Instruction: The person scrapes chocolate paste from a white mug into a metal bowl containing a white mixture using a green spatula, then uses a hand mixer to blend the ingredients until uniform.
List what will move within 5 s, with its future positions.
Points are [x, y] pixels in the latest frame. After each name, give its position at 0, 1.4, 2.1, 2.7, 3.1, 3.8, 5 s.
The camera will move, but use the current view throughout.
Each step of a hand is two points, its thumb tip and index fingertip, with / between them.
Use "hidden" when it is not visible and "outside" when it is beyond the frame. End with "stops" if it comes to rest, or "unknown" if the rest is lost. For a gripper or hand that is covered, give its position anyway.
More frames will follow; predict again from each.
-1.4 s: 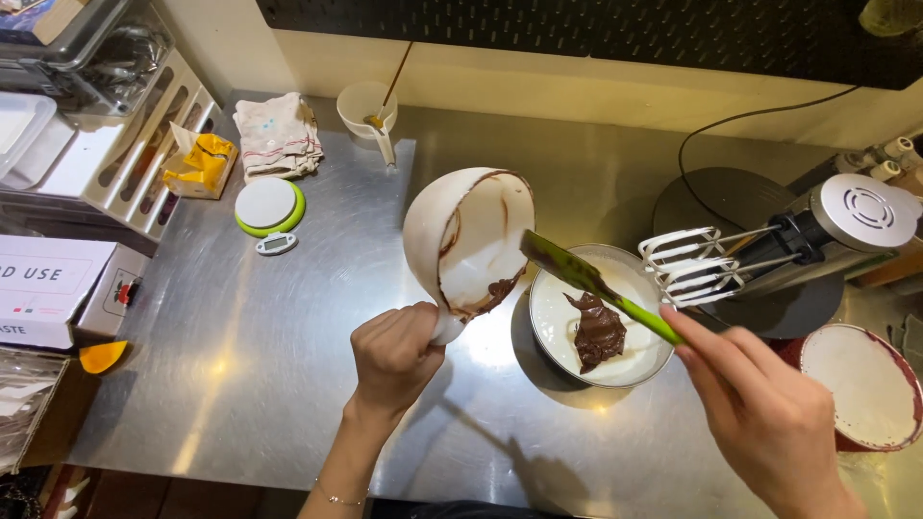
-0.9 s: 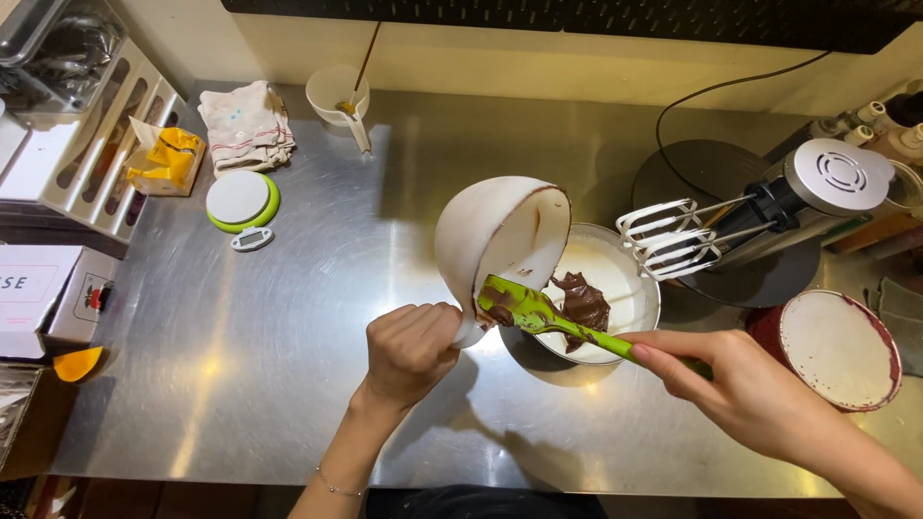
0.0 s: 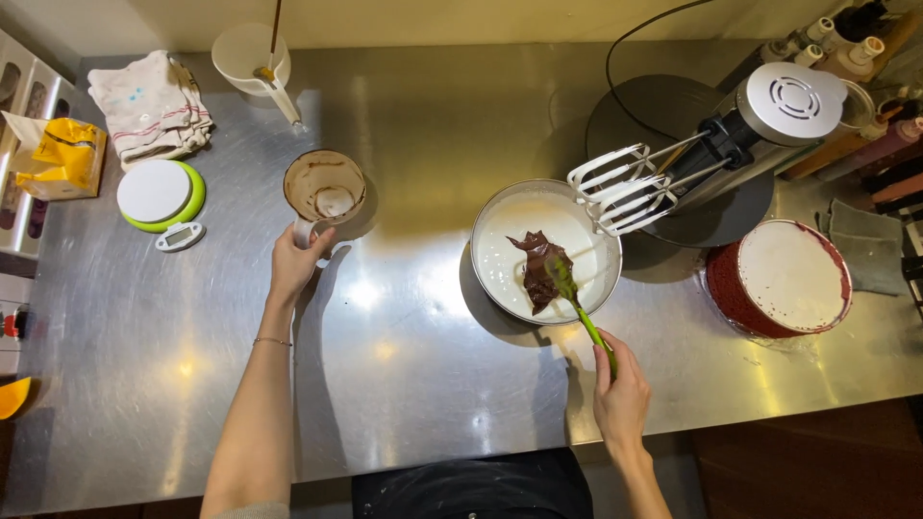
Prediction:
white mug: [325, 190] [359, 198] stops
green spatula: [583, 314] [365, 221] stops
black and silver hand mixer: [753, 137] [753, 137] [815, 108] [651, 265] [643, 263] [663, 258] [633, 236]
left hand: [331, 231]/[309, 244] [451, 418]/[456, 405] [519, 459]/[518, 439] [522, 337]/[515, 315] [583, 242]/[554, 184] [465, 325]/[453, 305] [495, 270]/[469, 251]
right hand: [603, 352]/[602, 333] [877, 93]/[828, 82] [823, 0]/[789, 93] [607, 210]/[612, 189] [598, 200]/[601, 179] [603, 235]/[631, 187] [574, 211]/[591, 162]

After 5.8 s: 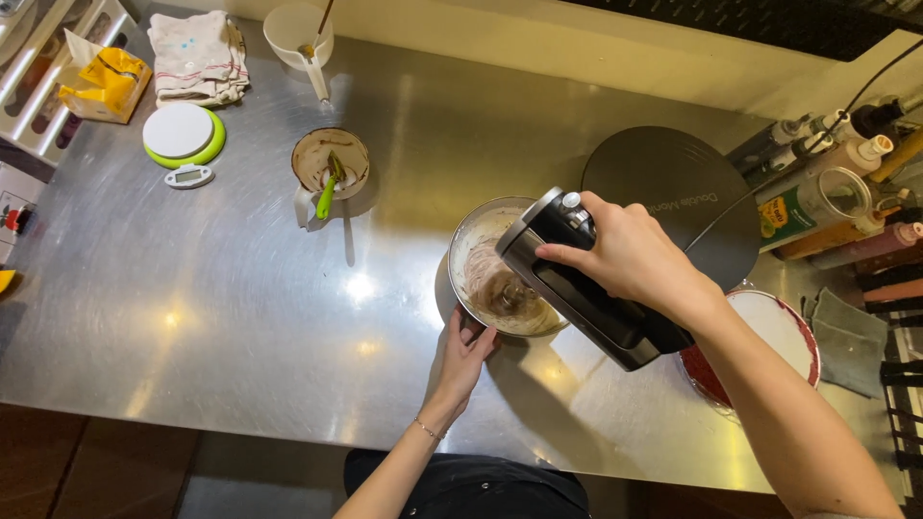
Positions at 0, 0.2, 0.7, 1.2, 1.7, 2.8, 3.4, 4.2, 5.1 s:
black and silver hand mixer: [588, 278] [598, 262] [589, 260] [599, 264] [541, 226] [547, 241] [559, 250] [556, 230] [573, 266]
metal mixing bowl: [515, 268] [518, 265] [517, 259] [519, 257] [509, 251] [510, 256] [513, 251] [514, 243] [517, 259]
left hand: [495, 323]/[456, 305] [482, 309]/[451, 288] [442, 251]/[436, 244] [488, 304]/[456, 296] [443, 247]/[441, 223] [496, 316]/[466, 305] [451, 262]/[447, 264] [509, 294]/[462, 290] [513, 311]/[466, 308]
right hand: [546, 250]/[580, 223] [558, 233]/[595, 202] [547, 230]/[585, 198] [557, 232]/[599, 208] [507, 196]/[541, 174] [520, 214]/[551, 190] [535, 217]/[563, 188] [531, 199]/[565, 181] [545, 239]/[575, 211]

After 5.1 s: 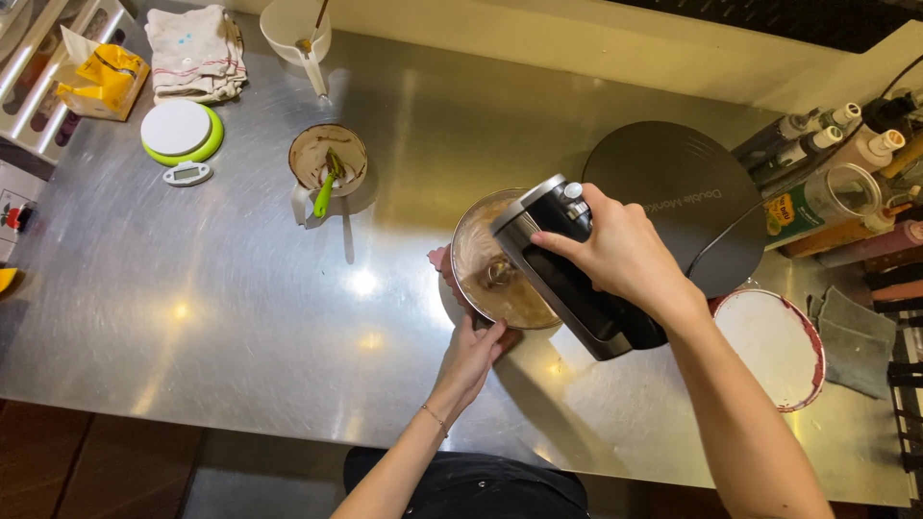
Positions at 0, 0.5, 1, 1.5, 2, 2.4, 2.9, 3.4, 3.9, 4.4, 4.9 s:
black and silver hand mixer: [574, 268] [585, 215] [569, 261] [540, 225] [575, 235] [583, 254] [582, 234] [591, 243] [577, 235] [578, 229] [587, 245]
left hand: [513, 312]/[466, 308] [456, 270]/[452, 281] [507, 308]/[463, 285] [508, 311]/[460, 284] [456, 271]/[438, 265] [426, 306]/[417, 294] [404, 337]/[401, 328] [375, 350]/[403, 368] [393, 349]/[422, 360] [531, 309]/[508, 308] [472, 296]/[456, 298]
right hand: [545, 240]/[576, 212] [561, 178]/[597, 147] [524, 237]/[547, 194] [502, 195]/[535, 151] [542, 202]/[575, 181] [547, 218]/[586, 193] [552, 200]/[589, 174] [551, 208]/[598, 191] [544, 199]/[583, 168] [549, 194]/[586, 170] [554, 214]/[584, 191]

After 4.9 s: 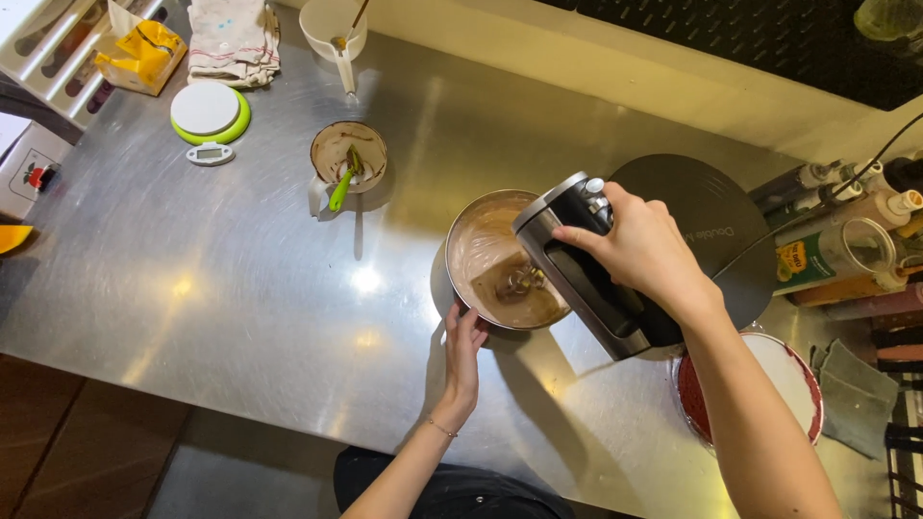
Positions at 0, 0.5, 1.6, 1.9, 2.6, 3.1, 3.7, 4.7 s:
black and silver hand mixer: [591, 267] [557, 251] [561, 257] [559, 266] [545, 264] [552, 248] [566, 250] [575, 275]
metal mixing bowl: [512, 261] [504, 251] [508, 246] [504, 245] [501, 240] [500, 239] [499, 239] [507, 257]
left hand: [472, 305]/[456, 305] [459, 284]/[443, 280] [435, 271]/[452, 277] [424, 264]/[448, 278] [424, 266]/[446, 272] [437, 269]/[454, 283] [451, 280]/[441, 285] [443, 241]/[432, 234]
right hand: [562, 233]/[594, 213] [526, 217]/[558, 202] [533, 226]/[568, 205] [528, 235]/[564, 211] [519, 231]/[551, 202] [529, 216]/[562, 196] [540, 216]/[576, 197] [543, 241]/[577, 215]

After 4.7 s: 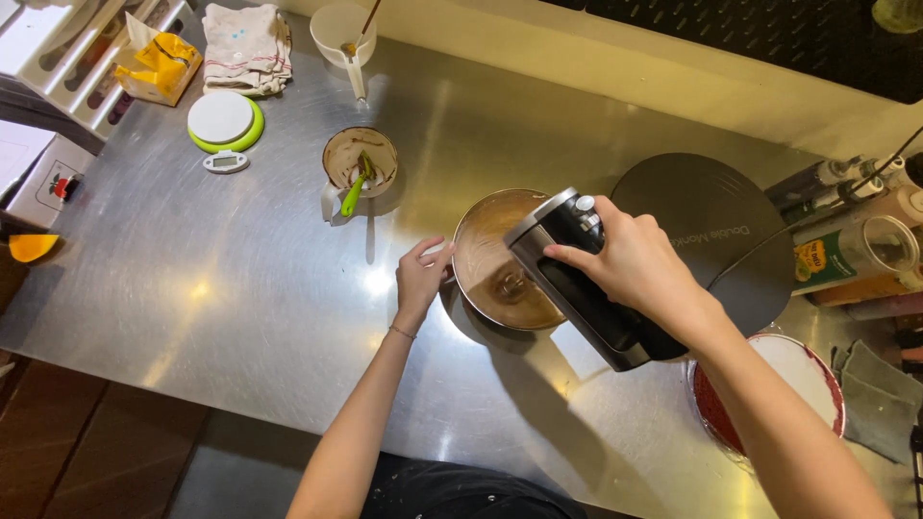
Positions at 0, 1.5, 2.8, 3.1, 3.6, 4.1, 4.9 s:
black and silver hand mixer: [588, 280] [583, 283] [579, 251] [571, 263] [589, 258] [595, 244] [610, 261]
left hand: [455, 245]/[444, 238] [502, 313]/[466, 298] [482, 288]/[467, 274] [481, 293]/[470, 270] [494, 298]/[460, 283] [461, 257]/[448, 246] [516, 309]/[475, 306]
right hand: [556, 246]/[590, 219] [552, 257]/[578, 214] [554, 220]/[593, 214] [541, 229]/[583, 228] [568, 221]/[610, 220] [573, 213]/[618, 202] [584, 226]/[624, 206]

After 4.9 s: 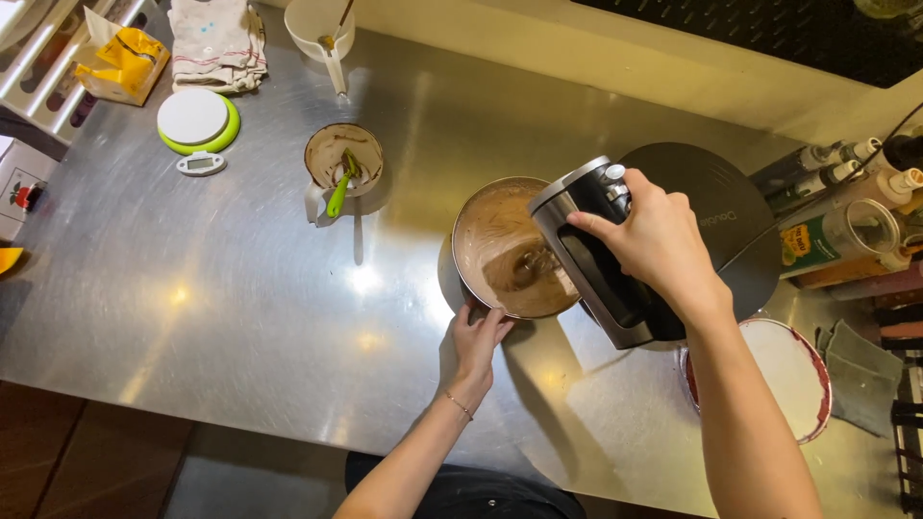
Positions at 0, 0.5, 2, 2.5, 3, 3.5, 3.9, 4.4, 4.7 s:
black and silver hand mixer: [603, 254] [575, 263] [562, 238] [599, 259] [601, 254] [566, 241] [592, 303] [595, 301] [578, 283]
left hand: [508, 305]/[466, 302] [452, 271]/[441, 259] [438, 273]/[453, 279] [492, 309]/[455, 298] [463, 265]/[448, 255] [454, 292]/[455, 301] [477, 307]/[460, 296] [443, 275]/[431, 265] [450, 307]/[493, 313]
right hand: [576, 219]/[614, 197] [543, 233]/[573, 207] [539, 198]/[575, 195] [567, 233]/[610, 204] [566, 238]/[601, 225] [544, 209]/[580, 200] [556, 282]/[580, 233] [558, 279]/[584, 228] [546, 259]/[571, 219]

